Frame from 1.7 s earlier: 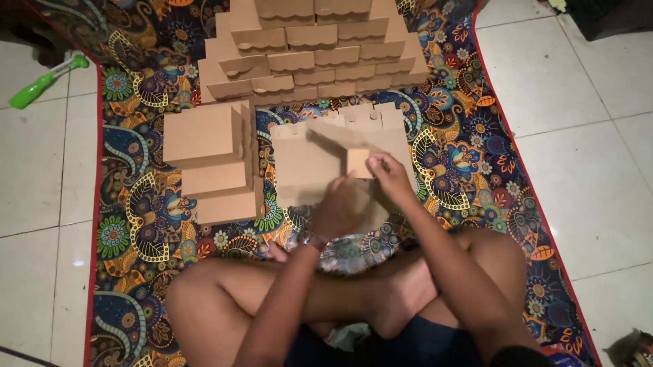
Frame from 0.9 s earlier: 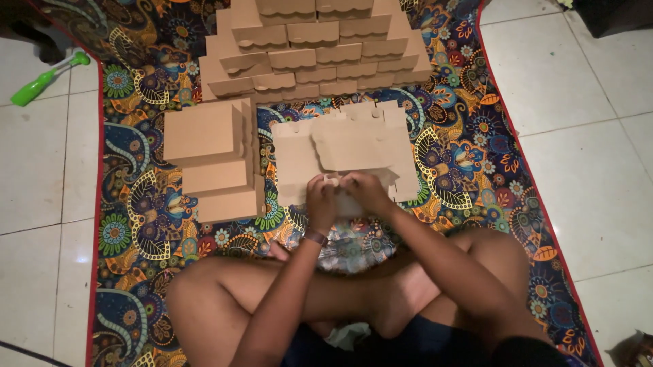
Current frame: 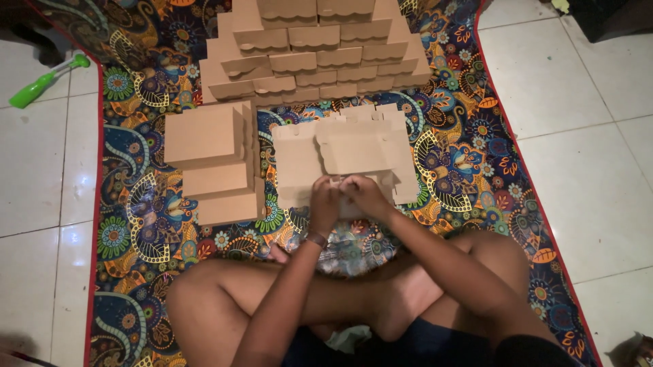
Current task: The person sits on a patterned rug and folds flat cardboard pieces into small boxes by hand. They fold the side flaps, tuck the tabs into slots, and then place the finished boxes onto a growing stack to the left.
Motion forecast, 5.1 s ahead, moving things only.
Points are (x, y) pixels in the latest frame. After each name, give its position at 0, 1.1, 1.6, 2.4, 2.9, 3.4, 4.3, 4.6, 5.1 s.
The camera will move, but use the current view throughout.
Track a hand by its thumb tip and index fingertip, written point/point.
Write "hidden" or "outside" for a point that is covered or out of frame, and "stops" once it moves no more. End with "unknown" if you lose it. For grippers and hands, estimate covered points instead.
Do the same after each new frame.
small brown cardboard box with scalloped lid: (351, 169) (349, 172) (336, 171) (330, 172) (328, 177) stops
left hand: (337, 184)/(340, 189) (330, 182)/(329, 181) (314, 184)/(318, 182) (344, 184)/(335, 188) (335, 182)/(331, 169) (327, 176)/(326, 166) (352, 186)/(348, 179) (344, 189)/(345, 180) (348, 191)/(348, 184)
right hand: (343, 186)/(342, 188) (344, 190)/(345, 186) (361, 171)/(377, 163) (349, 181)/(362, 169) (344, 202)/(350, 180) (350, 204)/(353, 197) (358, 183)/(362, 186) (352, 186)/(358, 191) (353, 192)/(356, 191)

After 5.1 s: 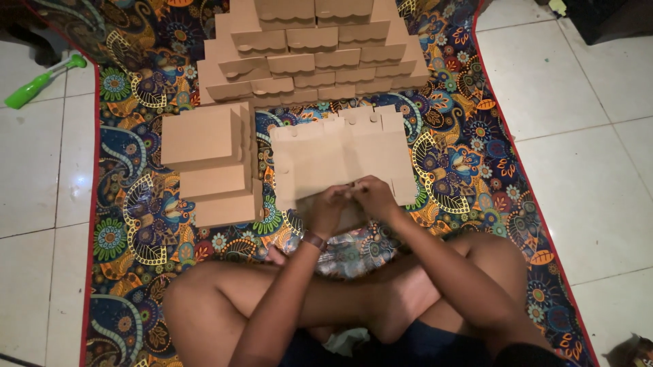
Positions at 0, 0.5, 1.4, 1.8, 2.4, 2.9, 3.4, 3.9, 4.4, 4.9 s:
small brown cardboard box with scalloped lid: (324, 181) (327, 183) (350, 189) (355, 191) (354, 190) (353, 187) (352, 185) (354, 185) (344, 186) (331, 185)
left hand: (347, 194)/(347, 187) (351, 196)/(354, 187) (330, 176)/(329, 168) (347, 184)/(342, 176) (346, 181)/(346, 178) (338, 174)/(341, 176) (345, 176)/(345, 175) (357, 182)/(353, 172) (304, 165)/(306, 154) (350, 182)/(339, 184)
right hand: (353, 196)/(356, 194) (354, 189)/(359, 184) (369, 168)/(369, 175) (368, 175)/(368, 183) (352, 181)/(354, 183) (350, 183)/(350, 181) (349, 180)/(347, 179) (358, 178)/(354, 181) (382, 160)/(404, 144) (359, 180)/(362, 185)

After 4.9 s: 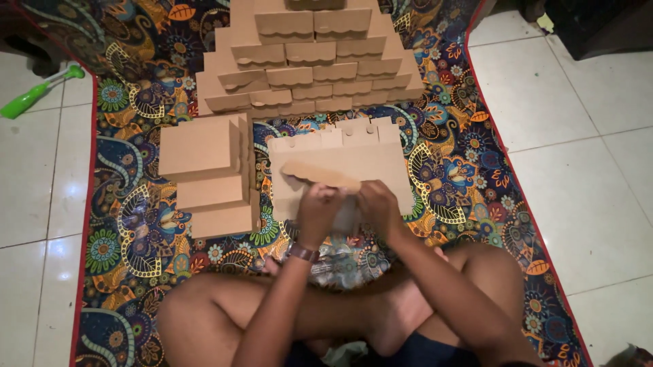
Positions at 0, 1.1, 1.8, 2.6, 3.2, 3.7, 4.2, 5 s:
small brown cardboard box with scalloped lid: (329, 196) (325, 186) (326, 185) (336, 192) (335, 194) (335, 194) (323, 177) (181, 132)
left hand: (347, 192)/(336, 195) (347, 194)/(350, 183) (362, 200)/(354, 184) (301, 183)/(301, 169) (303, 200)/(308, 188) (307, 212)/(312, 193) (309, 186)/(298, 178) (155, 142)/(142, 134)
right hand: (355, 191)/(359, 196) (350, 193)/(353, 190) (350, 193)/(362, 186) (363, 187)/(368, 160) (374, 197)/(362, 184) (369, 206)/(362, 198) (354, 201)/(352, 179) (376, 185)/(382, 166)

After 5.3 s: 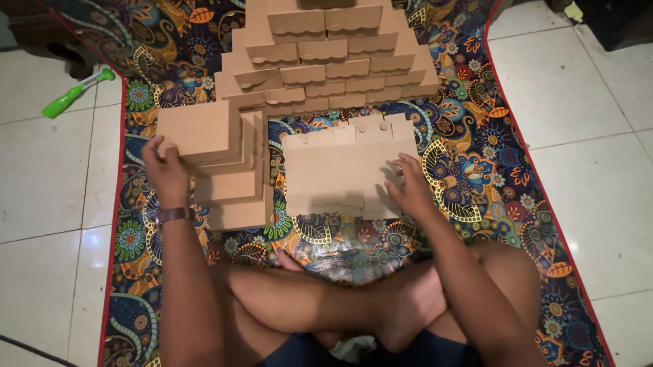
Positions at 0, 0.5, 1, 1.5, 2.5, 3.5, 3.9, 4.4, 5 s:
flat die-cut cardboard box blank: (349, 171) (349, 171) (349, 171) (349, 171) (349, 171) (349, 171) (352, 169) (341, 160) (363, 160)
left hand: (171, 144)/(161, 135) (173, 145)/(163, 136) (171, 143)/(156, 135) (191, 265)/(166, 254) outside (328, 203)/(326, 185) (321, 204)/(322, 194) (308, 166)/(306, 159) (341, 180)/(344, 177)
right hand: (387, 182)/(394, 163) (387, 183)/(393, 164) (388, 184)/(394, 165) (435, 210)/(445, 190) outside/(596, 314) (387, 217)/(373, 188) (376, 195)/(380, 195) (372, 169)/(376, 168) (348, 190)/(335, 184)

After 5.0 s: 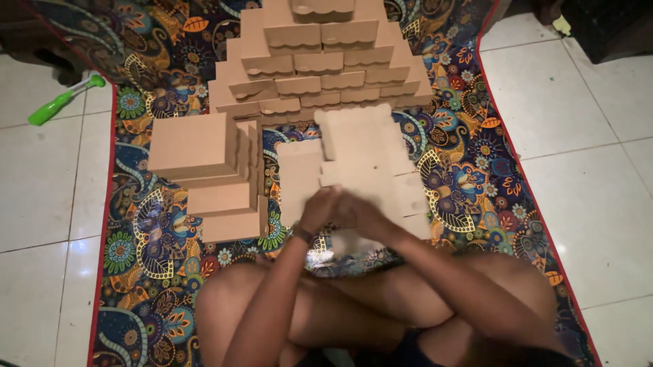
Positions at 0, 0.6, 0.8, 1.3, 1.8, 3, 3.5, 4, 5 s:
flat die-cut cardboard box blank: (362, 175) (352, 183) (347, 183) (345, 180) (346, 179) (339, 177) (343, 178) (345, 177) (336, 180)
left hand: (340, 195)/(343, 191) (307, 206)/(305, 197) (327, 200)/(327, 199) (354, 217)/(351, 209) (360, 226)/(354, 206) (359, 230)/(354, 201) (359, 232)/(355, 201) (352, 223)/(355, 210) (321, 223)/(327, 209)
right hand: (349, 208)/(336, 201) (395, 206)/(401, 201) (373, 200)/(379, 189) (363, 209)/(364, 205) (374, 221)/(378, 218) (374, 239)/(381, 241) (381, 253)/(386, 254) (364, 217)/(362, 206) (341, 209)/(351, 208)

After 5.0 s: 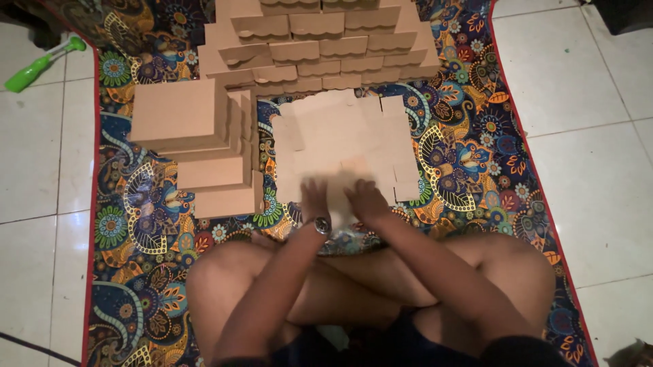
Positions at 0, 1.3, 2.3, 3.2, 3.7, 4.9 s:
flat die-cut cardboard box blank: (335, 158) (348, 160) (345, 161) (348, 177) stops
left hand: (319, 202)/(325, 188) (335, 205)/(336, 202) (327, 226)/(329, 196) (321, 182)/(305, 178) (341, 180)/(332, 187) (322, 148)/(326, 146)
right hand: (339, 189)/(350, 187) (349, 207)/(357, 199) (355, 213)/(352, 196) (382, 167)/(388, 156) (353, 174)/(366, 176) (354, 131)/(355, 124)

